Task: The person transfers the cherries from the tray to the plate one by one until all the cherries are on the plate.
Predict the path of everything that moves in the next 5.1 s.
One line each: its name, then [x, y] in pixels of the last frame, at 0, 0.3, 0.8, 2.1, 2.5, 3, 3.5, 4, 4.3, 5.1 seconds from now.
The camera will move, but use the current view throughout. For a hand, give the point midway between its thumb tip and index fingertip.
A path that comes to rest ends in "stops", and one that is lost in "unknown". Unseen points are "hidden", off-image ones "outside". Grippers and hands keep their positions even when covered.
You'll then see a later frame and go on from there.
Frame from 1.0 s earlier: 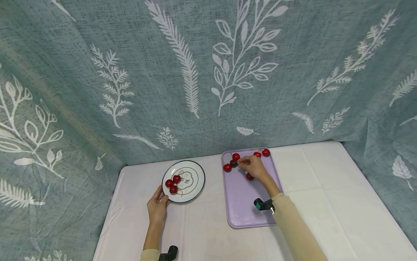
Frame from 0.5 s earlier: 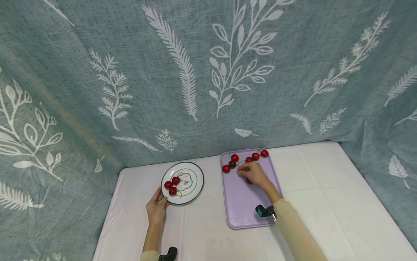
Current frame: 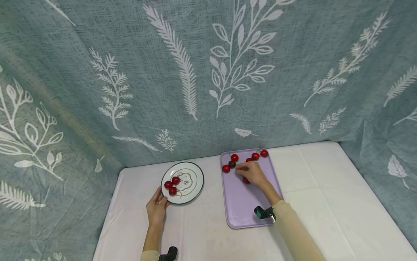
red cherry: [246, 181] [237, 181] [226, 180] [182, 191] [180, 189] [180, 189] [182, 188] stops
right hand: [227, 169] [223, 168] [216, 168] [181, 187] [179, 191] [176, 193] [177, 193] [187, 186] [197, 180] [222, 165]

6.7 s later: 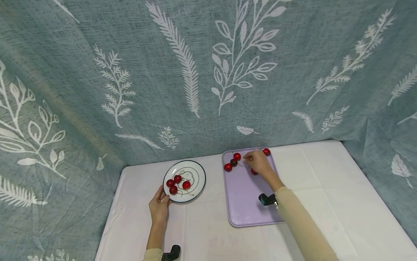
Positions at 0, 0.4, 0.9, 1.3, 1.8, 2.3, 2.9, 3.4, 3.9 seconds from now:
red cherry: [253, 172] [249, 174] [247, 177] [242, 177] [231, 176] [212, 182] [197, 190] [193, 191] [189, 191]
right hand: [236, 159] [238, 160] [236, 162] [232, 162] [222, 162] [207, 168] [191, 175] [189, 177] [188, 177]

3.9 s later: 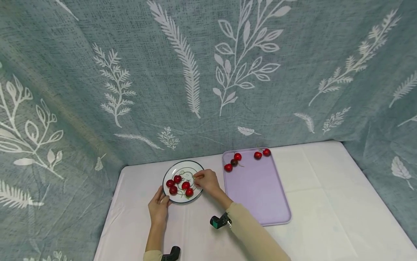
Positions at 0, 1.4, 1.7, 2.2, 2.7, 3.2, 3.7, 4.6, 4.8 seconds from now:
red cherry: [228, 167] [228, 167] [228, 167] [226, 170] [225, 170] [211, 168] [201, 172] [184, 178] [184, 179]
right hand: [188, 178] [210, 155] [213, 157] [213, 159] [212, 158] [203, 160] [195, 163] [182, 172] [182, 174]

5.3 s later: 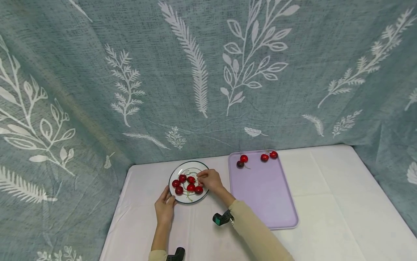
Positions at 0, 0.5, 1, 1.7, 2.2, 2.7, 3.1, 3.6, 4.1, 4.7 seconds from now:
right hand: [190, 176] [191, 176] [196, 171] [226, 158] [237, 161] [237, 163] [236, 163] [240, 161] stops

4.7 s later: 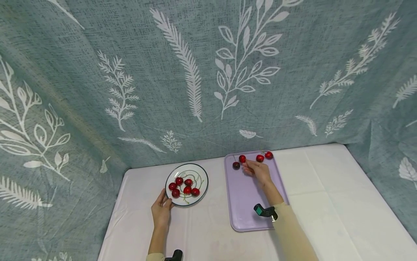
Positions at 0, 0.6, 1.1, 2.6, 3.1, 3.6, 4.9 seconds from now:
red cherry: [242, 159] [222, 164] [206, 177] [190, 189] stops
right hand: [237, 160] [218, 165] [204, 176] [192, 183] [200, 168] [210, 157] [226, 157]

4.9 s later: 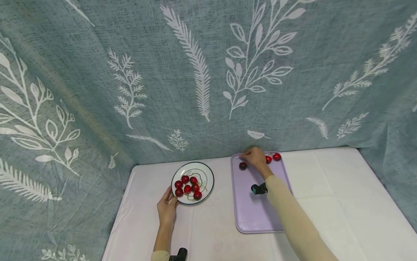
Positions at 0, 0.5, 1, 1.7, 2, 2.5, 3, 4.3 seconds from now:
dark red cherry: [243, 166] [243, 166] [244, 165] [249, 166] [249, 167] [249, 169] [244, 169] [231, 175]
right hand: [233, 157] [234, 159] [235, 158] [236, 157] [237, 157] [239, 157] [239, 159] [227, 164]

